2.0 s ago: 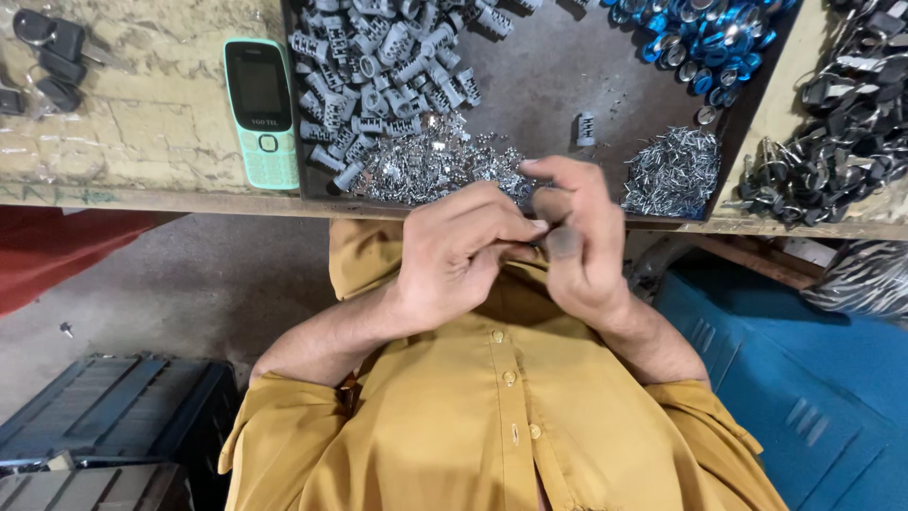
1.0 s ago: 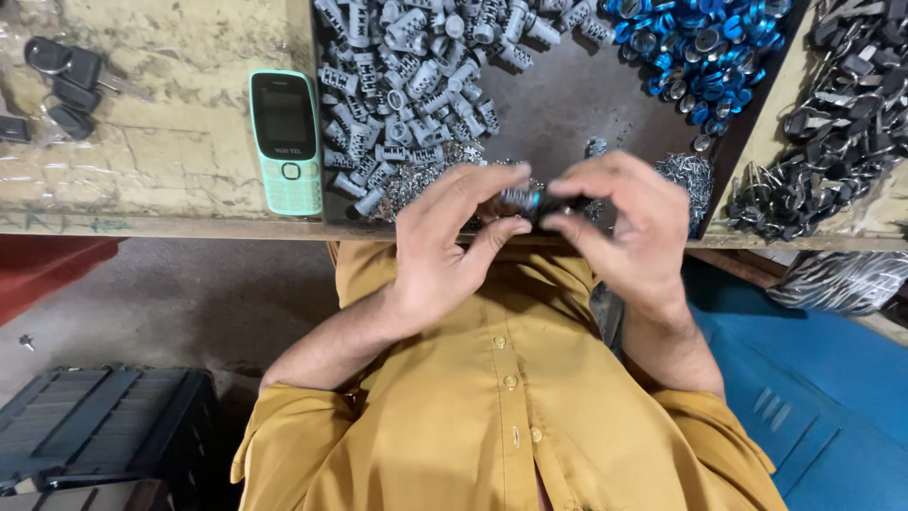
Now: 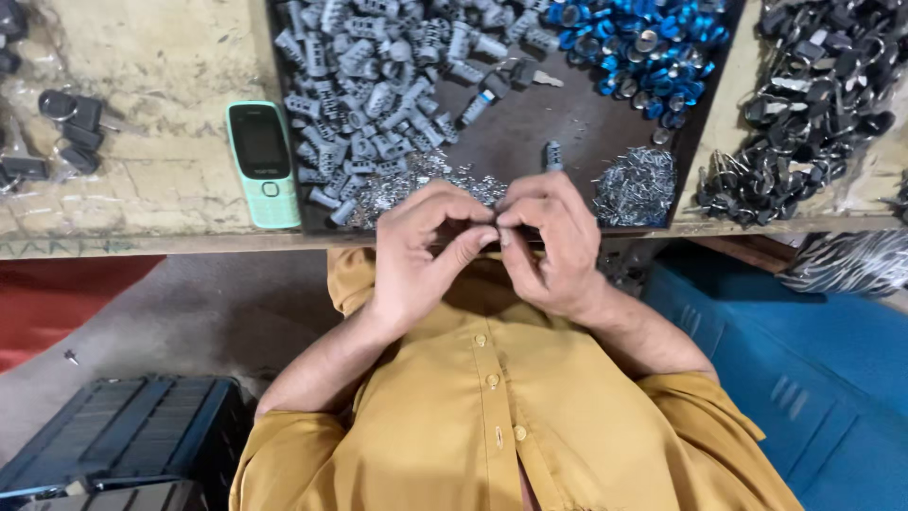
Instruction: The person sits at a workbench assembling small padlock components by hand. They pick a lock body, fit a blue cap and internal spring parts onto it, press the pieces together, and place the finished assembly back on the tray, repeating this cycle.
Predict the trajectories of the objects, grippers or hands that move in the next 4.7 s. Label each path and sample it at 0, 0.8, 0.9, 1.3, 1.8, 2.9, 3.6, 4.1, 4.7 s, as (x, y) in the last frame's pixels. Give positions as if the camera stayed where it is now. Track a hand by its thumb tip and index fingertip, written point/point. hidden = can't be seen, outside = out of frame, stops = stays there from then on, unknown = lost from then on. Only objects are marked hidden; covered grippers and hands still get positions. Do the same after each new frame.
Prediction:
left hand: (492, 232)/(480, 222) (491, 228)/(485, 228) (489, 228)/(483, 229) (507, 236)/(496, 234) (532, 233)/(529, 233) (519, 240)/(515, 242) (540, 232)/(539, 239) (540, 238)/(536, 242) (542, 240)/(536, 241)
right hand: (505, 220)/(513, 214) (574, 143)/(581, 125) (571, 142)/(575, 125) (616, 150)/(621, 159) (553, 232)/(556, 225) (654, 198)/(662, 194) (553, 243)/(574, 238) (543, 245)/(562, 242) (547, 239)/(563, 228)

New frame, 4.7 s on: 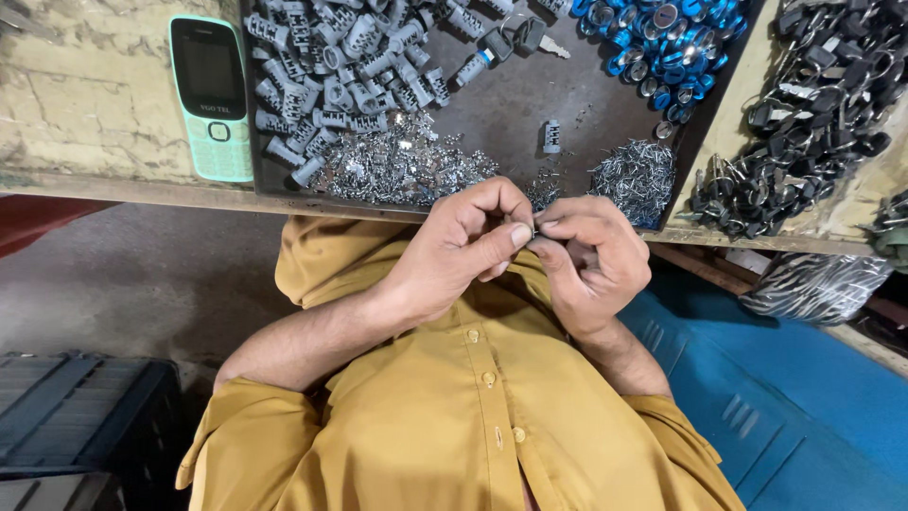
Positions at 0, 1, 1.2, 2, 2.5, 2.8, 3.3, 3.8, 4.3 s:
grey slotted lock cylinder: (550, 138) (527, 220) (530, 225) (528, 235) (514, 240) (512, 222) (507, 219) (502, 217) (497, 214)
blue round lock cap: hidden hidden hidden hidden hidden hidden hidden (630, 109) (512, 208)
left hand: (528, 232)/(521, 233) (511, 224)/(501, 227) (505, 226)/(499, 228) (512, 238)/(500, 237) (509, 237)/(484, 235) (506, 242)/(513, 221) (464, 194)/(460, 194) (486, 199)/(477, 190) (499, 227)/(488, 222)
right hand: (532, 232)/(551, 221) (527, 219)/(531, 195) (528, 219)/(533, 202) (525, 222)/(542, 212) (524, 224)/(533, 225) (517, 219)/(538, 221) (601, 98)/(618, 78) (641, 118)/(647, 100) (520, 220)/(529, 193)

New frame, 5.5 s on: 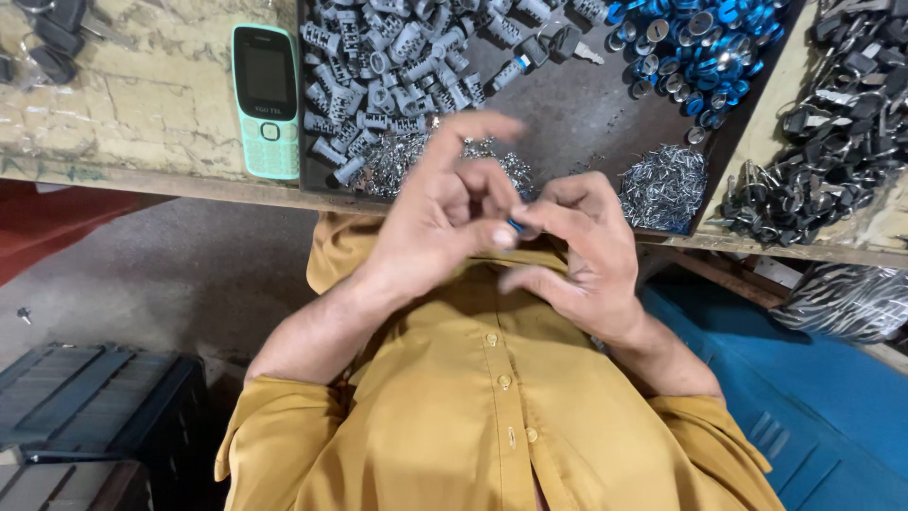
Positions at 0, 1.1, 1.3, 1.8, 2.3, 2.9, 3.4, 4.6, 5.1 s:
bunch of black-headed keys: (558, 45) (521, 228) (519, 249) (545, 212) hidden hidden hidden hidden hidden
grey lock cylinder with blue cap: (508, 72) (462, 251) (489, 256) hidden hidden hidden hidden hidden hidden
grey slotted lock cylinder: (508, 227) (483, 200) (483, 211) (503, 213) hidden hidden hidden hidden hidden
blue round lock cap: (516, 226) (487, 197) (489, 212) (516, 213) hidden hidden hidden hidden hidden
left hand: (511, 244)/(508, 146) (485, 211)/(487, 189) (488, 212)/(492, 188) (507, 230)/(509, 192) (447, 175)/(436, 168) (512, 252)/(504, 249) (532, 256)/(523, 249) (520, 239)/(508, 236) (548, 226)/(543, 224)
right hand: (506, 274)/(532, 219) (533, 217)/(543, 197) (530, 235)/(526, 221) (532, 220)/(533, 173) (512, 151)/(506, 137) (506, 260)/(527, 250) (531, 256)/(554, 253) (627, 138)/(637, 132) (567, 229)/(574, 221)

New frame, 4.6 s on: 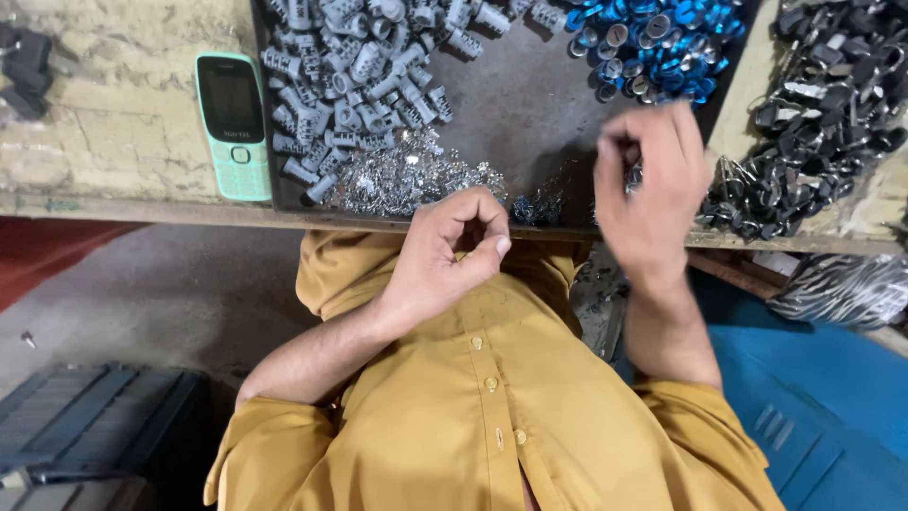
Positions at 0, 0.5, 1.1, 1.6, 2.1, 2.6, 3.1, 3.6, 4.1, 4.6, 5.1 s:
left hand: (501, 245)/(489, 242) (525, 232)/(522, 229) (527, 240)/(522, 236) (529, 243)/(524, 239) (530, 232)/(527, 238) (518, 226)/(513, 233) (538, 220)/(534, 234) (535, 222)/(536, 230) (536, 223)/(532, 229) (540, 233)/(538, 237) (495, 218)/(490, 228)
right hand: (603, 139)/(612, 133) (545, 234)/(552, 225) (550, 248)/(552, 238) (553, 247)/(556, 234) (578, 223)/(586, 193) (648, 196)/(662, 197) (548, 241)/(572, 236) (544, 233)/(566, 233) (533, 234)/(561, 233) (545, 239)/(574, 229) (471, 137)/(479, 90)

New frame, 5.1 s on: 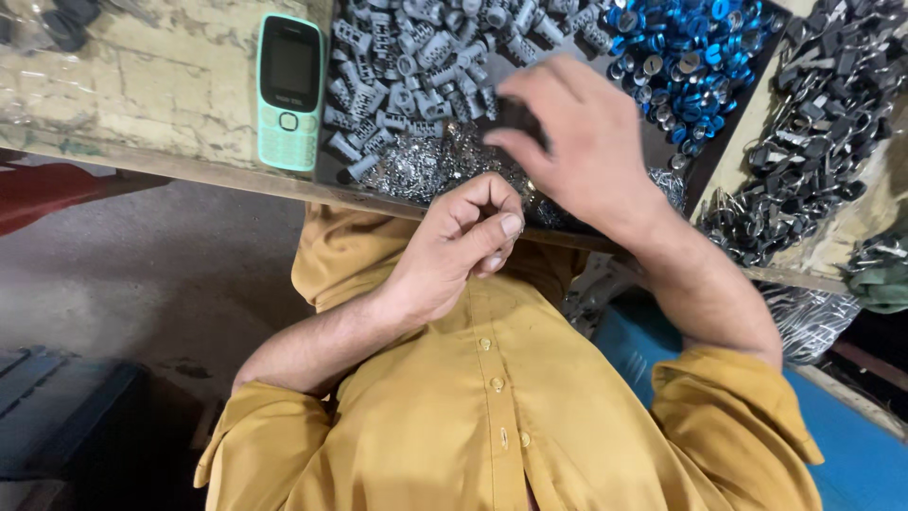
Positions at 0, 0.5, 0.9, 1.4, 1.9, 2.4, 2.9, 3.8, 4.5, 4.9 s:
grey slotted lock cylinder: hidden (541, 206) (541, 228) (535, 237) (542, 232) hidden hidden (534, 221) (516, 213) (506, 209)
blue round lock cap: hidden hidden hidden hidden hidden hidden (617, 128) (544, 221) (524, 213) (512, 209)
left hand: (518, 218)/(511, 228) (522, 208)/(512, 215) (523, 220)/(512, 223) (528, 233)/(509, 229) (533, 254)/(546, 241) (506, 219)/(503, 213) (516, 223)/(516, 213) (535, 233)/(526, 223) (521, 240)/(543, 203) (511, 217)/(513, 199)
right hand: (498, 141)/(516, 97) (539, 203)/(544, 181) (536, 225)/(554, 208) (543, 230)/(557, 223) (533, 228)/(563, 226) (598, 132)/(611, 116) (623, 128)/(626, 120) (548, 230)/(552, 212) (503, 244)/(533, 219) (719, 185)/(767, 145)

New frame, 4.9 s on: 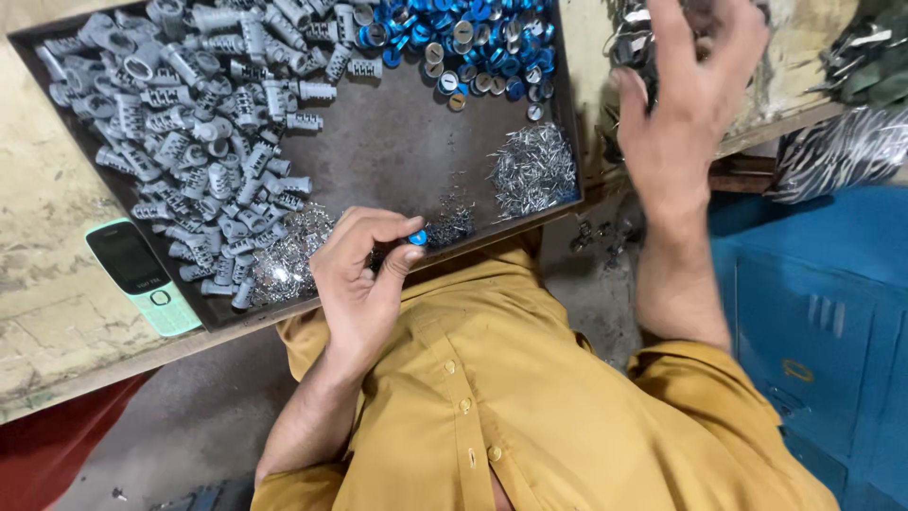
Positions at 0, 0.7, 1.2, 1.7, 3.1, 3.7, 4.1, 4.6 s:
grey slotted lock cylinder: (413, 240) (417, 235) (424, 236) (421, 235) hidden (416, 250) (412, 257) (450, 270)
blue round lock cap: (418, 237) (421, 231) (430, 232) (426, 232) (441, 247) (429, 243) (424, 254) (460, 270)
bunch of black-headed keys: hidden hidden hidden hidden (471, 228) (466, 230) (481, 254) (491, 218)
left hand: (422, 244)/(413, 228) (427, 236)/(416, 221) (438, 237)/(421, 223) (437, 236)/(419, 221) (435, 255)/(431, 233) (431, 252)/(421, 228) (415, 260)/(424, 239) (447, 267)/(464, 260)
right hand: (615, 87)/(632, 25) (611, 93)/(619, 50) (624, 71)/(626, 54) (629, 62)/(638, 45) (462, 249)/(461, 212) (457, 255)/(448, 201) (458, 286)/(433, 239) (445, 300)/(450, 252)

